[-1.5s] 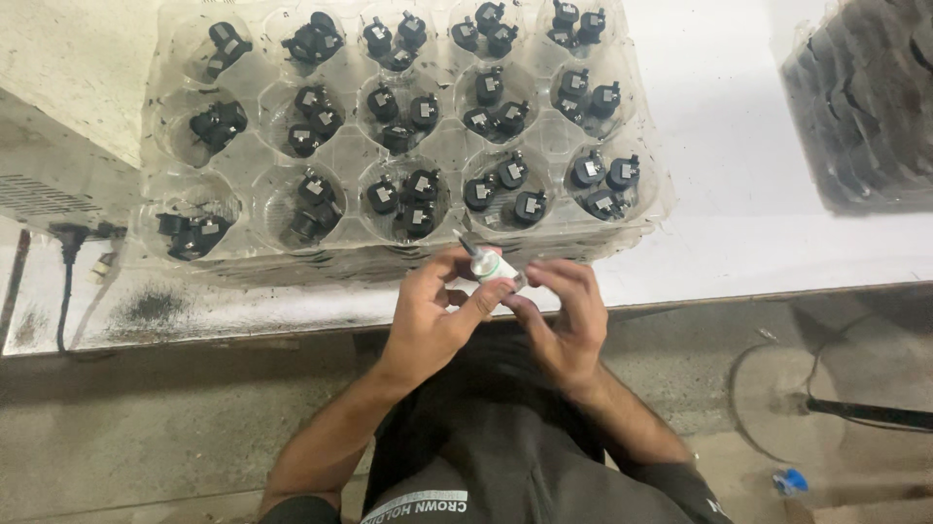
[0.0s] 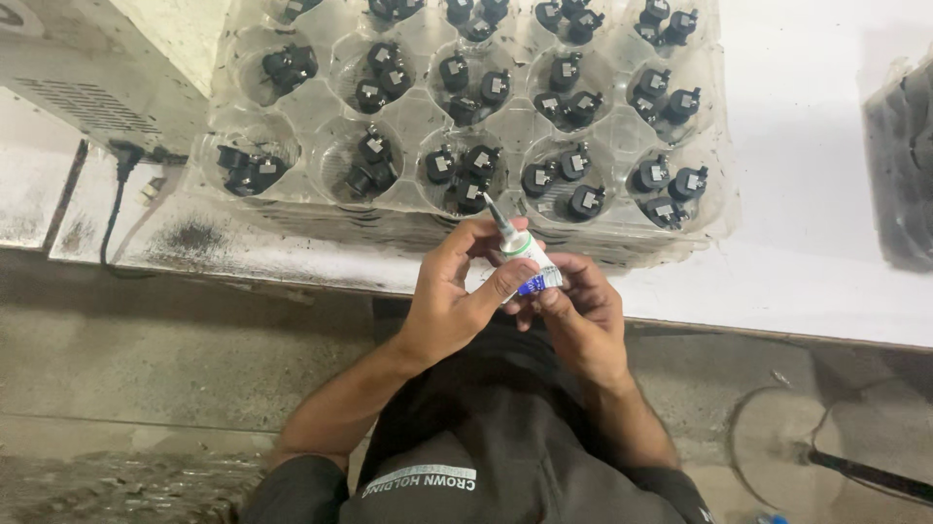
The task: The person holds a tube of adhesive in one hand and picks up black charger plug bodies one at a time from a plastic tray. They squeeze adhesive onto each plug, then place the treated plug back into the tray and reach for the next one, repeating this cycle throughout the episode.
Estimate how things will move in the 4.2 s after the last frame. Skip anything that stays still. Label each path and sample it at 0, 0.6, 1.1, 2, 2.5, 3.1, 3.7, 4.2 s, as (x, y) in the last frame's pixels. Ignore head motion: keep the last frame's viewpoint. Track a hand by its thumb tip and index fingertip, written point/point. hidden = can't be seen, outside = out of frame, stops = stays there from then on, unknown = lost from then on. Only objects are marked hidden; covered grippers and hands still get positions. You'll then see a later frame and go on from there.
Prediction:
white adhesive tube with dark nozzle: (525, 258) (507, 259) (483, 270) (518, 266) (606, 259) (670, 263) (629, 282) (591, 257)
black charger plug body: (385, 7) hidden hidden hidden hidden hidden (556, 305) (534, 297)
left hand: (528, 271)/(524, 225) (514, 281)/(501, 238) (450, 261)/(466, 245) (192, 196)/(181, 196) (255, 24)/(253, 15) outside (543, 320)/(553, 286) (528, 313)/(533, 277)
right hand: (550, 294)/(545, 264) (525, 281)/(533, 265) (499, 286)/(500, 266) (528, 286)/(540, 266) (614, 278)/(627, 257) (681, 285)/(701, 263) (628, 304)/(657, 297) (596, 284)/(624, 268)

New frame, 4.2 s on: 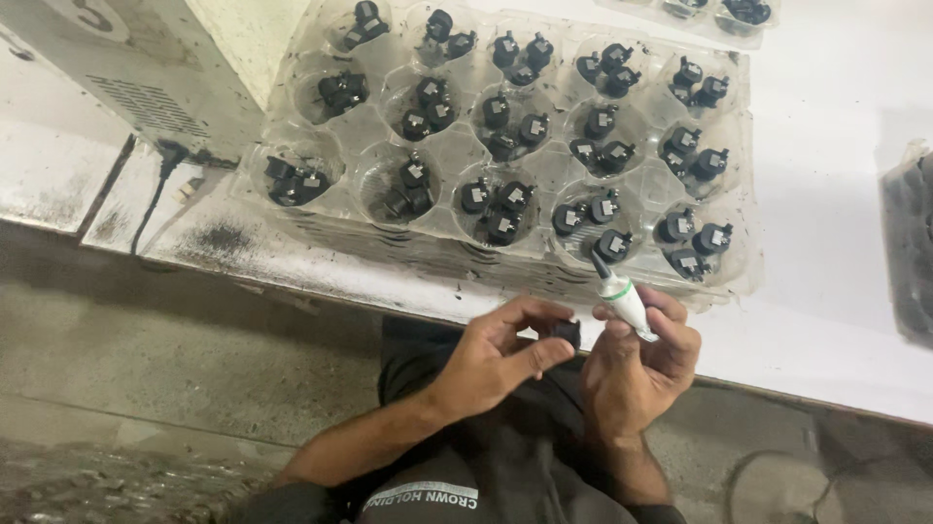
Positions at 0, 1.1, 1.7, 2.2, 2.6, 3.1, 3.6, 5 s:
white adhesive tube with dark nozzle: (622, 301) (550, 326) (555, 337) (556, 329) (552, 330) (554, 336) (588, 319) (650, 313)
black charger plug body: (563, 335) (500, 272) (507, 286) (511, 293) (510, 292) (508, 296) (423, 67) hidden
left hand: (556, 349)/(563, 315) (486, 298)/(490, 253) (488, 302)/(495, 268) (494, 303)/(494, 293) (494, 303)/(496, 294) (488, 297)/(493, 292) (432, 86)/(412, 57) (447, 48)/(451, 41)
right hand: (625, 328)/(655, 316) (550, 338)/(575, 336) (554, 347)/(576, 345) (552, 339)/(579, 342) (549, 342)/(573, 340) (552, 346)/(574, 344) (589, 337)/(611, 331) (655, 333)/(674, 320)

